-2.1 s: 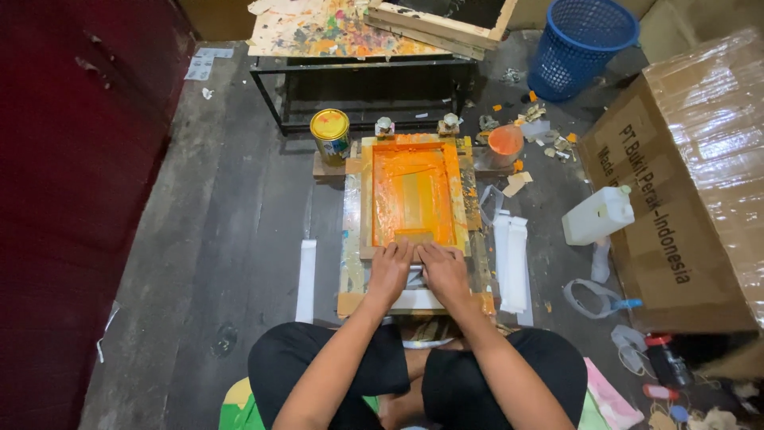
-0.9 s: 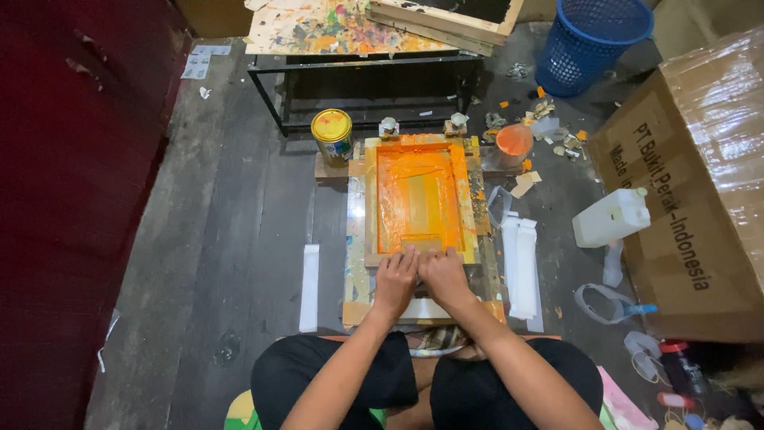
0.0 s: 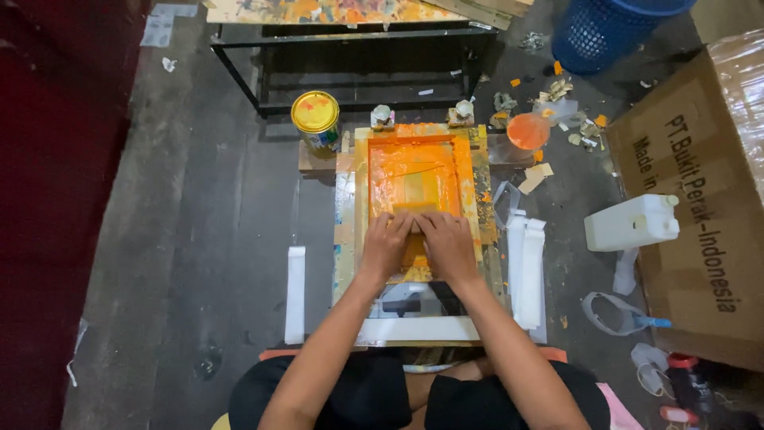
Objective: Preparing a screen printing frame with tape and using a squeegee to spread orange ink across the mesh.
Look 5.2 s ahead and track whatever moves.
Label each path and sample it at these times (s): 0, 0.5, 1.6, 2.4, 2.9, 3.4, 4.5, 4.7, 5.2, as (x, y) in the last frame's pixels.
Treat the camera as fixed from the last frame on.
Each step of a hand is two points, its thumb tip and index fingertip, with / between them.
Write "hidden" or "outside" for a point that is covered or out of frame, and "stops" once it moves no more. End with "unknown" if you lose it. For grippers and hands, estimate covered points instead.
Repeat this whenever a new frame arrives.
wooden squeegee: (415, 217) (414, 203) (419, 261) (419, 260) (420, 260) (422, 262) (416, 209) (415, 200) (418, 212)
left hand: (405, 226)/(414, 217) (409, 212)/(413, 201) (409, 275)/(411, 263) (412, 281)/(418, 264) (414, 284)/(418, 263) (409, 284)/(419, 265) (407, 218)/(416, 208) (408, 208)/(414, 198) (406, 218)/(416, 207)
right hand: (422, 234)/(416, 218) (421, 218)/(413, 203) (432, 280)/(419, 268) (434, 287)/(423, 265) (429, 291)/(424, 270) (432, 291)/(427, 274) (430, 230)/(422, 210) stops

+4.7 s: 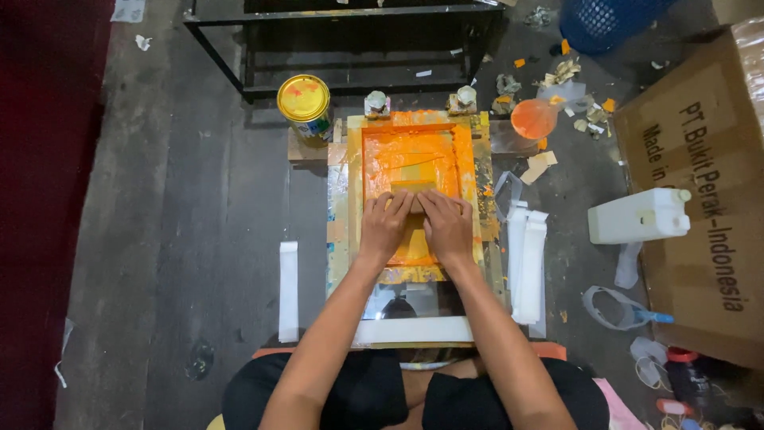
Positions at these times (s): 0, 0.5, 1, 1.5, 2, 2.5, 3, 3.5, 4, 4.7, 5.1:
wooden squeegee: (414, 195) (417, 207) (421, 253) (422, 269) (424, 271) (423, 270) (424, 270) (423, 271) (420, 240) (418, 202) (421, 230)
left hand: (406, 204)/(413, 193) (404, 213)/(415, 203) (409, 254)/(419, 250) (412, 276)/(418, 273) (422, 299)/(425, 278) (420, 304)/(423, 273) (421, 303)/(422, 275) (414, 294)/(419, 278) (411, 251)/(417, 240) (411, 209)/(417, 197) (411, 238)/(420, 226)
right hand: (427, 217)/(419, 196) (429, 221)/(419, 201) (431, 266)/(423, 248) (435, 288)/(424, 263) (437, 301)/(428, 276) (433, 301)/(427, 282) (432, 298)/(426, 282) (435, 301)/(426, 281) (432, 260)/(424, 241) (434, 221)/(420, 198) (435, 249)/(424, 224)

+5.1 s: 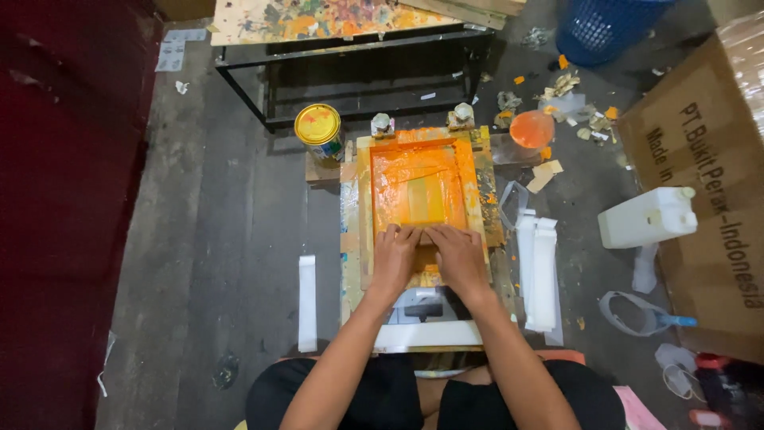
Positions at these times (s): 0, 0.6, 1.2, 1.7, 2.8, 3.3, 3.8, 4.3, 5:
wooden squeegee: (424, 234) (429, 266) (430, 268) (428, 269) (429, 273) (423, 233) (418, 205) (420, 225) (429, 267)
left hand: (414, 242)/(422, 231) (418, 276)/(424, 267) (422, 289)/(427, 272) (422, 288)/(425, 271) (415, 284)/(422, 269) (409, 241)/(417, 228) (406, 213)/(414, 202) (408, 230)/(416, 223) (413, 274)/(416, 270)
right hand: (438, 252)/(426, 229) (442, 284)/(432, 266) (442, 297)/(432, 271) (442, 294)/(432, 277) (442, 294)/(434, 274) (436, 250)/(427, 229) (434, 224)/(422, 203) (434, 242)/(422, 221) (448, 286)/(435, 273)

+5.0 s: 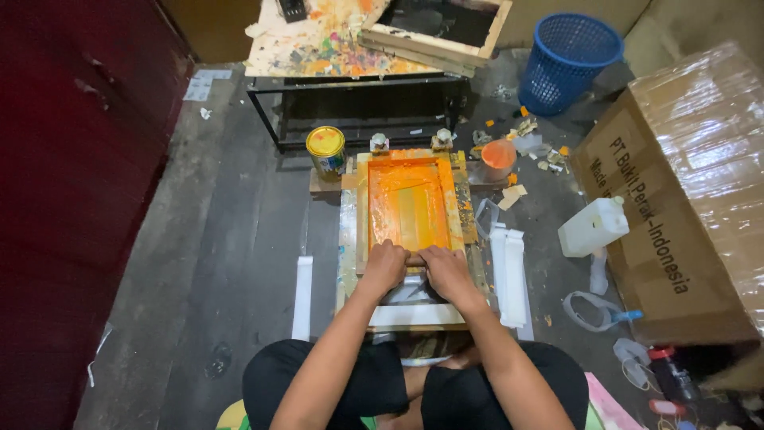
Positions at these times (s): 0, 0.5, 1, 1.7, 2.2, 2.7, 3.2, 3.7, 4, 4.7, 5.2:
wooden squeegee: (414, 257) (413, 261) (415, 259) (412, 258) (410, 259) (407, 236) (405, 205) (408, 218) (411, 242) (415, 264) (414, 262)
left hand: (400, 266)/(403, 264) (408, 271)/(410, 264) (411, 277)/(412, 260) (410, 284)/(409, 261) (402, 271)/(408, 258) (399, 238)/(405, 229) (400, 210)/(403, 202) (402, 221)/(405, 214) (401, 245)/(407, 242) (405, 269)/(412, 265) (408, 277)/(412, 264)
right hand: (430, 268)/(419, 259) (423, 283)/(418, 264) (423, 285)/(418, 265) (420, 281)/(417, 267) (418, 284)/(419, 272) (418, 251)/(413, 238) (415, 220)/(409, 205) (417, 236)/(411, 218) (421, 256)/(411, 241) (425, 278)/(416, 265) (426, 287)/(419, 270)

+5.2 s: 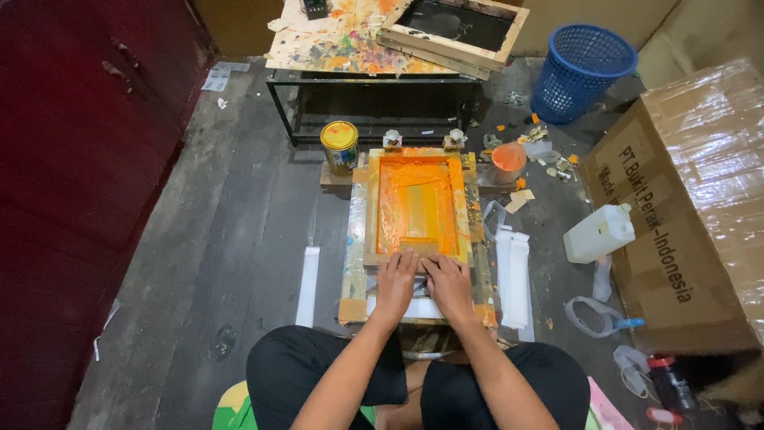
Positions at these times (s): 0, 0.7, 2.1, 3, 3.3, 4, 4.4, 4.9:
wooden squeegee: (419, 253) (418, 252) (414, 215) (414, 220) (416, 240) (418, 263) stops
left hand: (413, 267)/(416, 254) (411, 271)/(415, 254) (406, 215)/(412, 209) (407, 225)/(412, 215) (405, 244)/(413, 236) (409, 269)/(417, 260) stops
right hand: (429, 278)/(423, 262) (426, 279)/(420, 260) (426, 231)/(417, 214) (426, 234)/(416, 220) (428, 254)/(419, 240) (432, 280)/(423, 263) (431, 285)/(424, 267) (429, 285)/(423, 266)

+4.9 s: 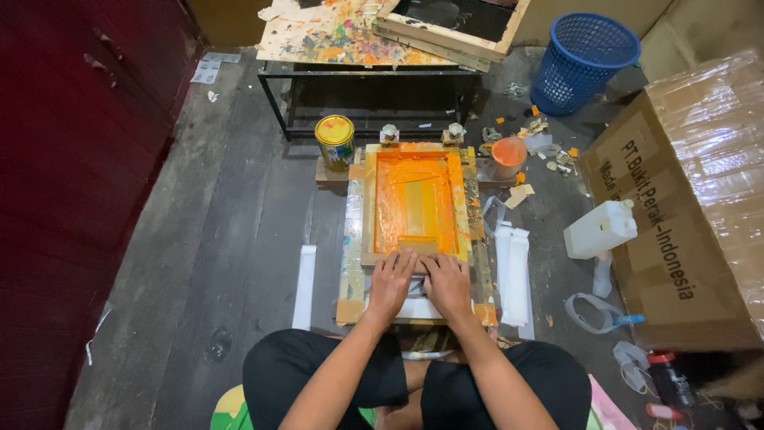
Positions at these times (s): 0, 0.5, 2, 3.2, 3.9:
wooden squeegee: (418, 252) (417, 250) (413, 198) (417, 247) (415, 257)
left hand: (411, 265)/(416, 253) (408, 263)/(415, 252) (405, 201)/(413, 194) (403, 253)/(413, 250) (407, 272)/(414, 256)
right hand: (428, 278)/(422, 259) (425, 278)/(421, 260) (425, 214)/(417, 196) (431, 259)/(424, 250) (426, 273)/(420, 257)

